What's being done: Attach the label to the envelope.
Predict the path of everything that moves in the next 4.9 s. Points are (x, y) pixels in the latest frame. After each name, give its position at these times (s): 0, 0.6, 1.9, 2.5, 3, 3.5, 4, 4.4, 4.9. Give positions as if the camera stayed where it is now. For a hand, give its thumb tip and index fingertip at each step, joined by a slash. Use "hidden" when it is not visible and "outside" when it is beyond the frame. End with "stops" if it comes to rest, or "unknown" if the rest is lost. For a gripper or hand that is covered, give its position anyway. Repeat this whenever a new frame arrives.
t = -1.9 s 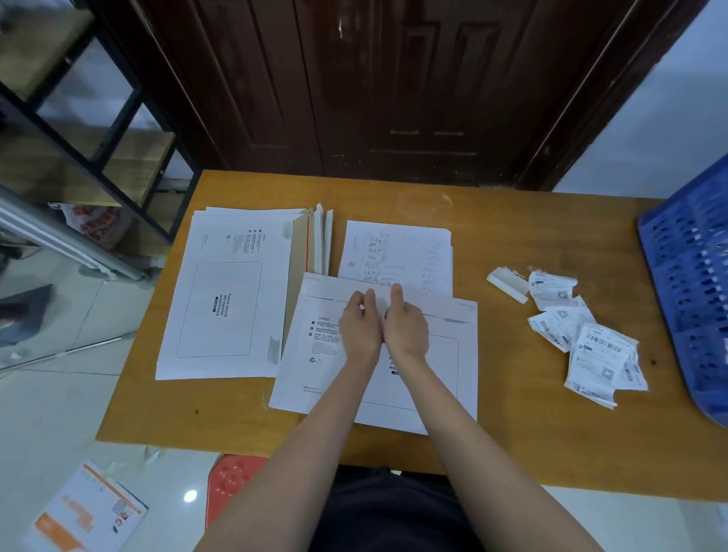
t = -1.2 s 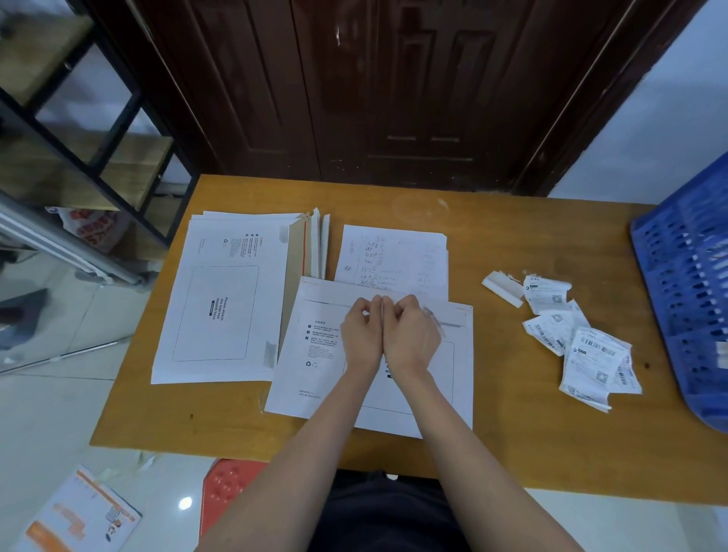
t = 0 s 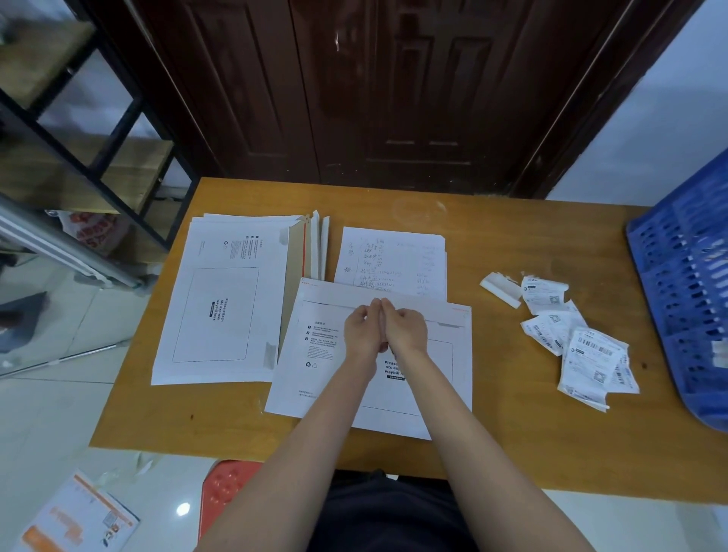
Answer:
printed shipping label: (382, 323) (386, 323) (385, 313) (387, 322) (394, 334) (394, 329) (416, 329) (432, 335) (430, 331)
translucent label backing paper: hidden (380, 323) (380, 313) (378, 322) (371, 335) (360, 326) (358, 325) (349, 322) (269, 313)
left hand: (377, 301)/(386, 319) (372, 300)/(388, 311) (380, 279)/(389, 310) (374, 296)/(382, 309) (357, 309)/(356, 323) (341, 298)/(339, 310) (316, 290)/(312, 306) (305, 289)/(304, 300) (243, 303)/(239, 300)
right hand: (383, 298)/(379, 328) (401, 289)/(387, 315) (404, 278)/(393, 303) (401, 296)/(400, 318) (403, 307)/(400, 328) (403, 302)/(399, 321) (424, 304)/(425, 327) (449, 313)/(447, 334) (447, 305)/(430, 325)

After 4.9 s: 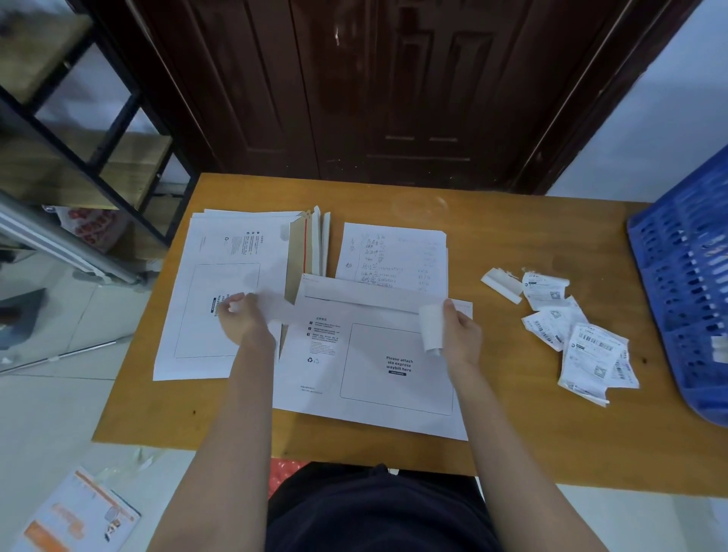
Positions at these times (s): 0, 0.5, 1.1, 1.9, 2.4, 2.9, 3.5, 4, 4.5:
printed shipping label: (431, 327) (417, 319) (409, 320) (386, 308) (389, 334) (396, 357) stops
translucent label backing paper: (271, 308) (240, 308) (221, 311) stops
left hand: (244, 299)/(241, 296) (258, 303)/(249, 290) (325, 295)/(332, 290) (376, 323)/(381, 320) (376, 315)/(381, 332) (384, 323)/(389, 356) (393, 359)/(388, 350) (391, 355)/(397, 339) (390, 355)/(392, 331)
right hand: (448, 301)/(432, 321) (432, 290)/(435, 322) (414, 289)/(412, 319) (384, 317)/(376, 326) (397, 336)/(396, 315) (409, 362)/(408, 351) (425, 365)/(412, 338) stops

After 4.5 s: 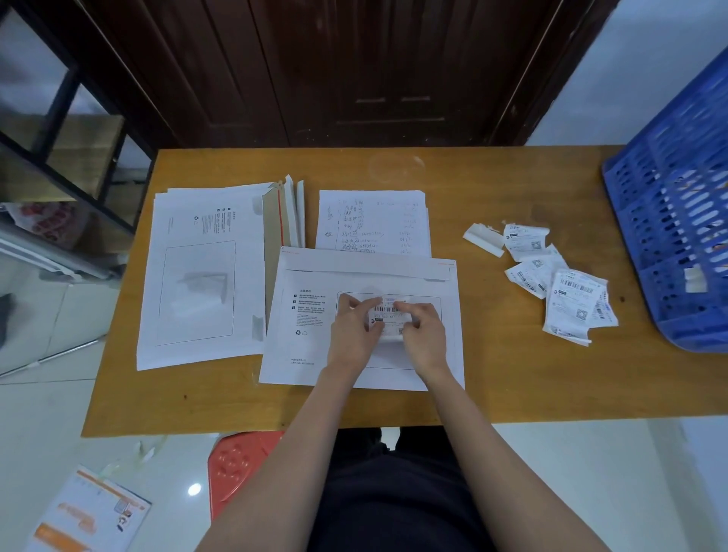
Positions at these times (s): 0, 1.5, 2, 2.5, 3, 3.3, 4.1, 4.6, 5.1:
left hand: (378, 319)/(378, 295) (374, 315)/(374, 292) (374, 315)/(370, 289) (372, 316)/(366, 289) (370, 310)/(370, 300) (377, 306)/(383, 316) (373, 323)/(378, 298) (383, 354)/(379, 298) (383, 363)/(367, 294)
right hand: (411, 325)/(395, 303) (409, 321)/(397, 301) (409, 317)/(397, 301) (409, 313)/(408, 292) (406, 305)/(415, 302) (407, 308)/(415, 310) (402, 334)/(409, 323) (400, 350)/(407, 321) (403, 367)/(400, 322)

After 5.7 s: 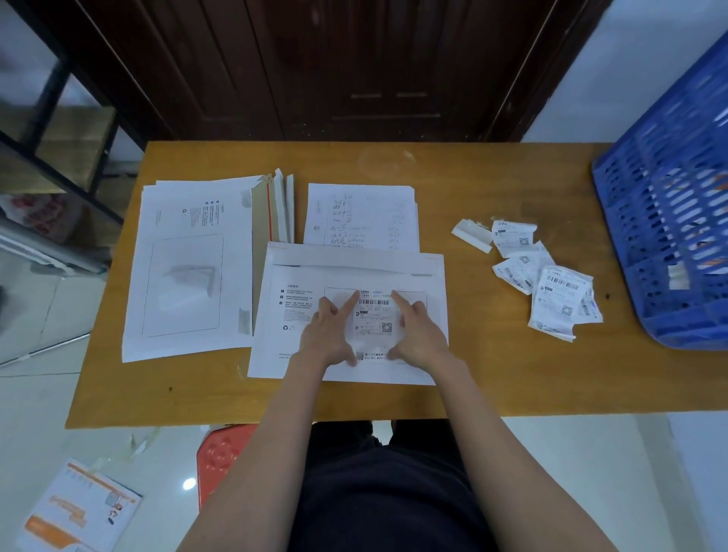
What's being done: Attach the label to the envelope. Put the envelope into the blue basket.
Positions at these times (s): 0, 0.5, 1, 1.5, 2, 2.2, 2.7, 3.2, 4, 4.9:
white and orange courier envelope: (353, 312) (353, 312) (353, 312) (353, 311) (427, 240) (354, 245) (362, 289) (380, 303) outside outside
left hand: (356, 362)/(356, 288) (353, 317)/(354, 290) (374, 307)/(376, 281) (448, 288)/(450, 236) (436, 139)/(464, 75) (295, 174)/(311, 91) (287, 276)/(282, 270) (328, 254)/(311, 248) (713, 119)/(676, 126) outside
right hand: (387, 355)/(393, 290) (417, 312)/(459, 303) (430, 296)/(438, 297) (440, 273)/(429, 286) (411, 249)/(391, 280) (429, 254)/(421, 269) (443, 263)/(462, 263) (472, 278)/(488, 276) outside outside

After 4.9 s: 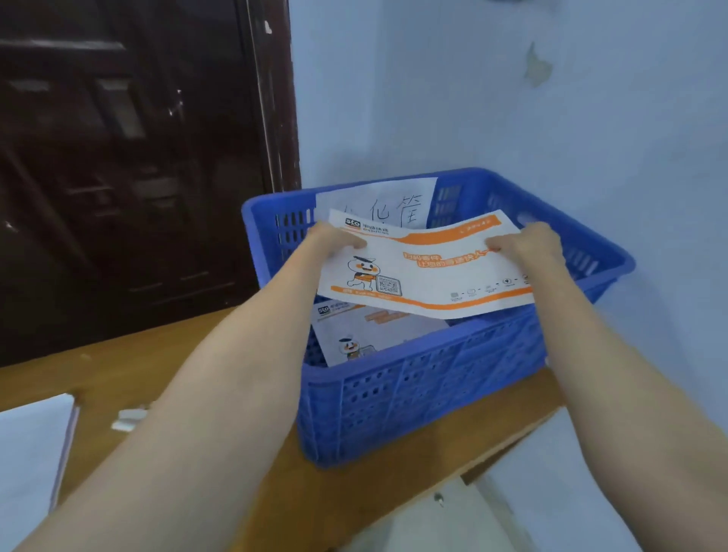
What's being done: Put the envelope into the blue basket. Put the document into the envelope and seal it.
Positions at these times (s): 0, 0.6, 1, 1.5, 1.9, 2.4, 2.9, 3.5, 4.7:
white and orange courier envelope: (423, 267) (407, 283) (395, 309) (387, 318) (384, 322) (383, 322) (387, 323) (387, 323) hidden
left hand: (368, 249)/(348, 245) (356, 289)/(346, 285) (350, 319)/(333, 323) (342, 329)/(327, 333) (344, 333)/(320, 339) (341, 333)/(316, 342) (338, 289)/(320, 296) (327, 200)/(318, 221) outside
right hand: (489, 240)/(516, 236) (436, 274)/(448, 267) (423, 297)/(435, 291) (416, 307)/(430, 304) (415, 312)/(428, 309) (414, 312)/(440, 294) (412, 268)/(423, 276) (389, 211)/(386, 226) outside

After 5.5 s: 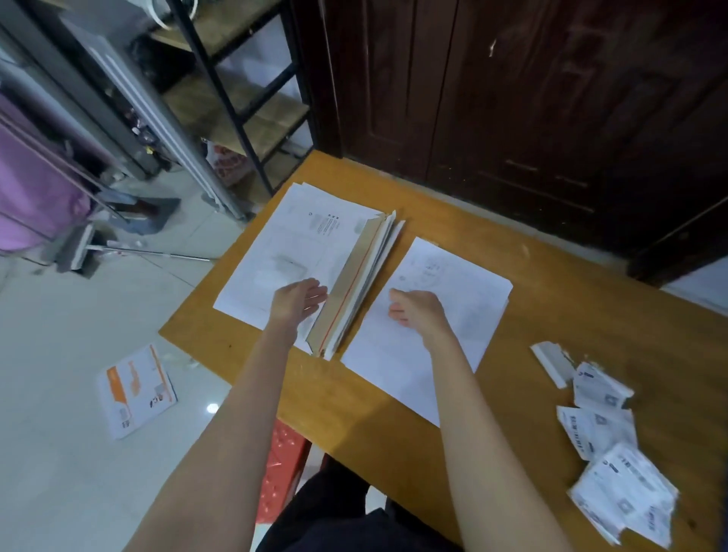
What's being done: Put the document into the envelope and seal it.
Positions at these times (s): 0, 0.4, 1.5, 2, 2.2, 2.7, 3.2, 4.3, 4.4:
translucent label backing paper: (284, 271) (269, 258) (266, 261) (299, 265) (330, 279) (402, 300) (526, 378) (533, 383) (533, 383)
white envelope with open brown flap: (305, 264) (305, 264) (301, 266) (356, 290) (384, 323) (396, 340) (399, 338) stops
left hand: (311, 284)/(319, 286) (281, 260)/(264, 248) (273, 268)/(246, 265) (310, 268)/(283, 272) (342, 287)/(316, 287) (412, 311)/(397, 293) (488, 362)/(479, 357) (476, 367)/(458, 303) (465, 359)/(462, 303)
right hand: (388, 290)/(390, 304) (360, 279)/(364, 288) (369, 278)/(364, 275) (432, 316)/(430, 307) (465, 357)/(472, 352) (469, 351)/(480, 362) (543, 370)/(549, 405) (480, 355)/(471, 358) (483, 357)/(474, 363)

